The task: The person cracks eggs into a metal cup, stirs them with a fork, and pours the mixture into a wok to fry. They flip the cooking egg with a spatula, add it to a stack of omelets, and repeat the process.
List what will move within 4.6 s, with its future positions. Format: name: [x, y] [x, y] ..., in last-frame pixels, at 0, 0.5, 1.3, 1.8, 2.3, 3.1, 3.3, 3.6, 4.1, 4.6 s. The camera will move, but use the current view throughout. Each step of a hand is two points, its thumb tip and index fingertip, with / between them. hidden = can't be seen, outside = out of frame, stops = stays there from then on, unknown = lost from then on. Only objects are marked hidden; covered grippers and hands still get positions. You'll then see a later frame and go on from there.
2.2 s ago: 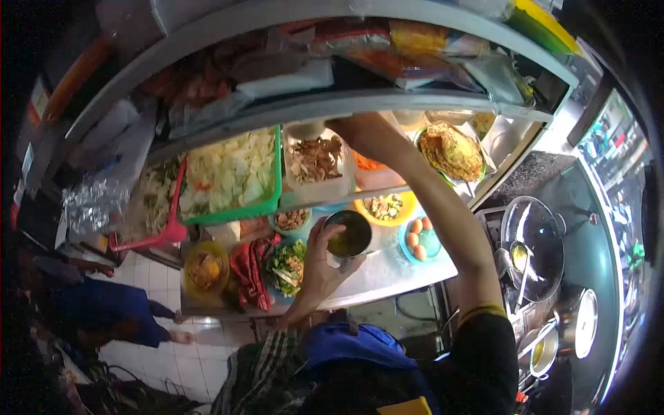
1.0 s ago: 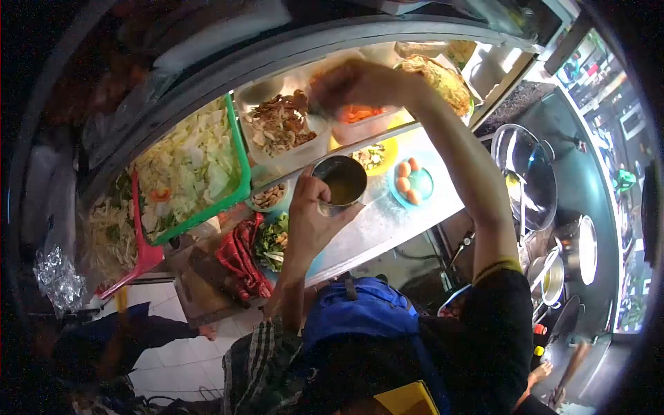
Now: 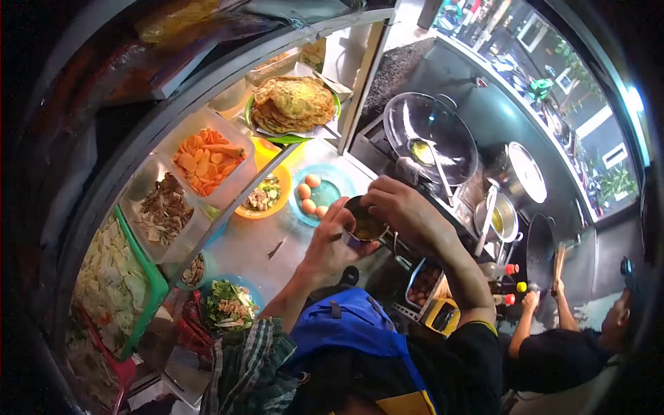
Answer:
metal cup: [364, 219] [401, 188] [409, 180] [400, 187] [399, 185] [398, 184] [398, 182] [395, 180] [392, 181] [386, 175]
metal fork: [338, 236] [376, 210] [418, 180] [413, 181] [417, 173] hidden hidden hidden [401, 181] [398, 178]
left hand: [377, 244]/[361, 220] [409, 209]/[392, 191] [411, 200]/[405, 162] [402, 207]/[396, 168] [402, 205]/[392, 169] [401, 202]/[390, 166] [401, 202]/[390, 165] [396, 199]/[390, 165] [395, 199]/[386, 164] [394, 194]/[376, 159]
right hand: [380, 217]/[366, 204] [422, 191]/[410, 179] [430, 173]/[428, 174] [421, 179]/[419, 179] [422, 170]/[422, 172] [418, 170]/[417, 173] [417, 170]/[416, 168] [412, 175]/[410, 179] [405, 175]/[404, 176] [398, 179]/[397, 175]

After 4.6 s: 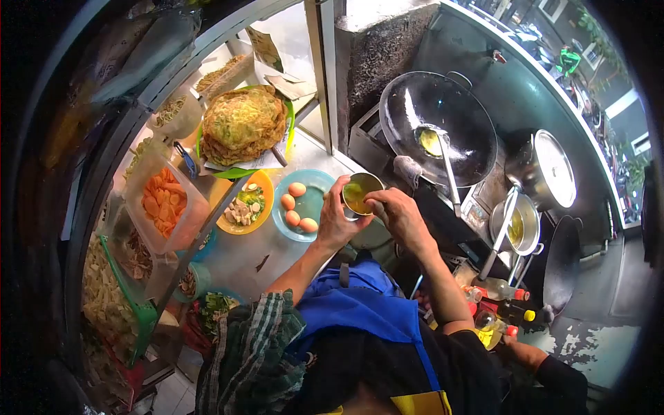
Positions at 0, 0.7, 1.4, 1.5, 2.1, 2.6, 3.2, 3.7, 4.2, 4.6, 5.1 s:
metal cup: [362, 195] [370, 199] [326, 216] [323, 217] [325, 221] [314, 218] [314, 219] [318, 219] stops
metal fork: [369, 204] [370, 207] [301, 230] [296, 231] [299, 233] [290, 233] [289, 235] [293, 233] [293, 229] [291, 231] [292, 237]
long metal spatula: [448, 169] [448, 169] [450, 150] [456, 139] [461, 163] [451, 145] [445, 112] [457, 153] [448, 162] [447, 164] [456, 159]
small fried omelet: [431, 141] [431, 141] [431, 141] [431, 141] [433, 140] [435, 123] [410, 120] [439, 145] [431, 138] stops
left hand: [373, 216]/[346, 177] [377, 219]/[358, 183] [344, 239]/[310, 203] [339, 239]/[305, 204] [341, 241]/[304, 207] [333, 238]/[298, 207] [330, 239]/[296, 209] [335, 240]/[302, 207] stops
right hand: [369, 206]/[370, 200] [377, 220]/[376, 211] [462, 163]/[453, 166] [465, 159]/[460, 158] [489, 173]/[480, 159] [469, 167]/[465, 159] [462, 125]/[461, 127] [474, 177]/[473, 164] [459, 185]/[458, 176] [459, 189]/[456, 184] [469, 181]/[467, 170]

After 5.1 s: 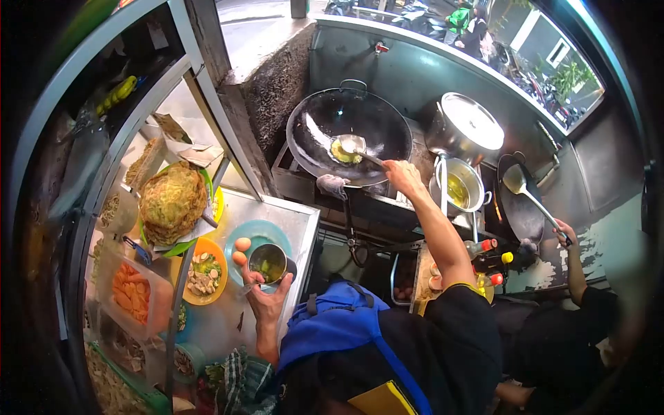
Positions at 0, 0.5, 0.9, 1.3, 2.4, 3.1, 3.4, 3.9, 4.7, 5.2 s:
long metal spatula: [370, 158] [374, 151] [372, 154] [374, 155] [365, 160] [370, 152] [358, 160] [359, 163] [364, 155] [356, 134]
small fried omelet: [344, 151] [344, 150] [346, 148] [345, 145] [351, 129] [340, 145] [337, 147] [340, 148] [340, 148] [329, 134]
left hand: [290, 278]/[247, 259] [289, 278]/[256, 266] [290, 277]/[252, 263] [289, 277]/[250, 259] [287, 276]/[249, 259] [288, 272]/[251, 252] [287, 275]/[248, 257] [288, 272]/[260, 271] [286, 274]/[258, 270] [283, 278]/[238, 258]
right hand: [389, 172]/[384, 163] [399, 158]/[391, 149] [392, 153]/[384, 145] [393, 147]/[385, 142] [375, 179]/[379, 169] [389, 177]/[392, 169] [378, 178]/[376, 167] [381, 179]/[376, 173] [391, 156]/[383, 145] [379, 130]/[374, 131]

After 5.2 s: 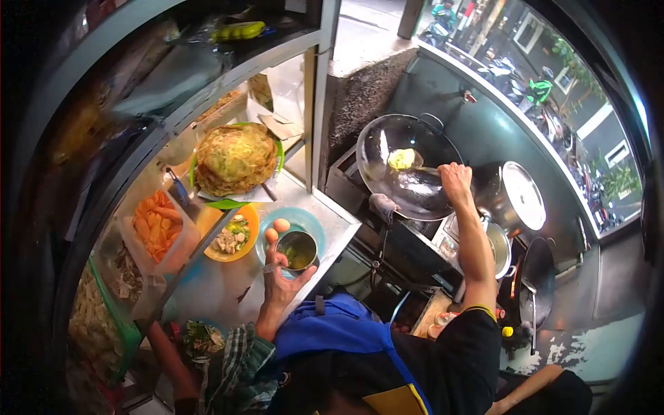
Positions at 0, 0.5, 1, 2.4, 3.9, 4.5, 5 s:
metal cup: [297, 251] [298, 252] [307, 252] [329, 236] [330, 240] [346, 244] [315, 256]
metal fork: [273, 267] [275, 269] [286, 264] [337, 239] [343, 232] [348, 252] [293, 263]
long metal spatula: [425, 169] [418, 155] [425, 197] [413, 200] [413, 200] [413, 200] [415, 195]
small fried omelet: [402, 159] [390, 164] [406, 183] [397, 169] stops
left hand: [312, 272]/[279, 236] [315, 273]/[281, 238] [322, 272]/[296, 264] [336, 256]/[315, 219] [341, 258]/[314, 223] [352, 266]/[341, 238] [327, 275]/[304, 263]
right hand: [445, 173]/[440, 172] [440, 162]/[437, 163] [447, 213]/[443, 203] [346, 237]/[342, 233] [352, 233]/[348, 227] [347, 258]/[345, 245] [422, 224]/[428, 209]

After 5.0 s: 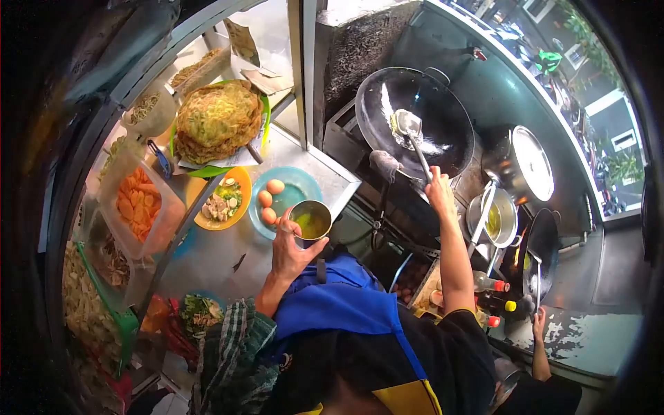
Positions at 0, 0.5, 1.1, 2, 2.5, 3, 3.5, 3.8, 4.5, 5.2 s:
metal cup: [310, 221] [306, 216] [333, 175] [414, 119] [409, 112] [414, 109] [437, 88] [420, 112] [425, 98] [325, 182]
metal fork: [286, 230] [280, 230] [302, 186] [399, 147] [425, 137] [429, 141] [448, 132] [431, 146] [417, 83] [290, 195]
long metal spatula: [419, 153] [436, 157] [396, 143] [402, 142] [406, 142] [406, 141] [408, 138] [407, 143] [400, 143] [389, 133]
small fried omelet: [403, 123] [403, 132] [381, 105] [398, 97] [402, 97] [402, 96] [407, 94] [404, 99] [395, 97] [382, 100]
left hand: [324, 242]/[299, 229] [322, 236]/[294, 221] [344, 199]/[318, 179] [406, 130]/[422, 114] [410, 123]/[422, 121] [423, 125]/[429, 123] [443, 109]/[449, 108] [426, 127]/[431, 127] [431, 113]/[418, 91] [340, 205]/[309, 171]
right hand: [427, 185]/[433, 168] [449, 178]/[451, 170] [415, 169]/[416, 160] [407, 175]/[413, 162] [409, 176]/[414, 162] [409, 173]/[413, 164] [412, 172]/[416, 164] [409, 174]/[412, 166] [404, 172]/[409, 160] [399, 159]/[402, 148]

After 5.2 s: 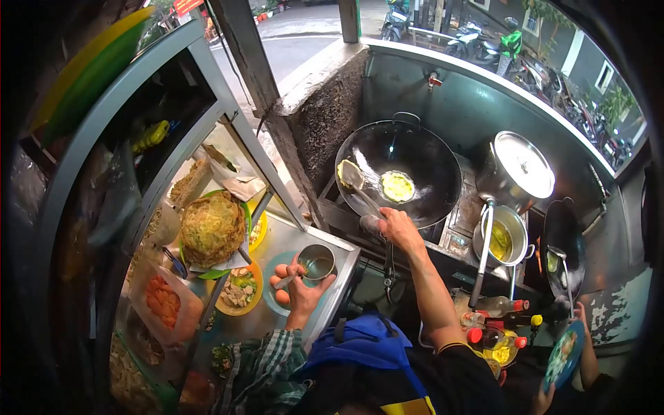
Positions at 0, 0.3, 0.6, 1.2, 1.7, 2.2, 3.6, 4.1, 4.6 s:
metal cup: [315, 262] [320, 262] [316, 266] [314, 268] [307, 268] [311, 280] [284, 338] [290, 332] [282, 328]
metal fork: [287, 280] [291, 280] [286, 286] [284, 288] [276, 292] [282, 302] [266, 355] [272, 350] [261, 347]
long metal spatula: [366, 199] [368, 198] [368, 198] [371, 205] [397, 193] [413, 165] [231, 215] [224, 196] [297, 219]
small fried omelet: [347, 173] [347, 175] [346, 176] [349, 177] [361, 178] [397, 136] [177, 226] [191, 232] [191, 232]
left hand: [333, 279]/[299, 256] [338, 279]/[306, 264] [334, 282]/[301, 267] [334, 283]/[302, 269] [328, 282]/[292, 265] [330, 292]/[300, 287] [305, 349]/[273, 337] [310, 345]/[279, 334] [302, 340]/[273, 335]
right hand: [380, 222]/[381, 210] [383, 219]/[384, 208] [381, 214]/[382, 205] [390, 225]/[390, 213] [423, 198]/[418, 188] [424, 191]/[423, 179] [311, 225]/[281, 210] [294, 204]/[259, 194] [413, 252]/[384, 228]

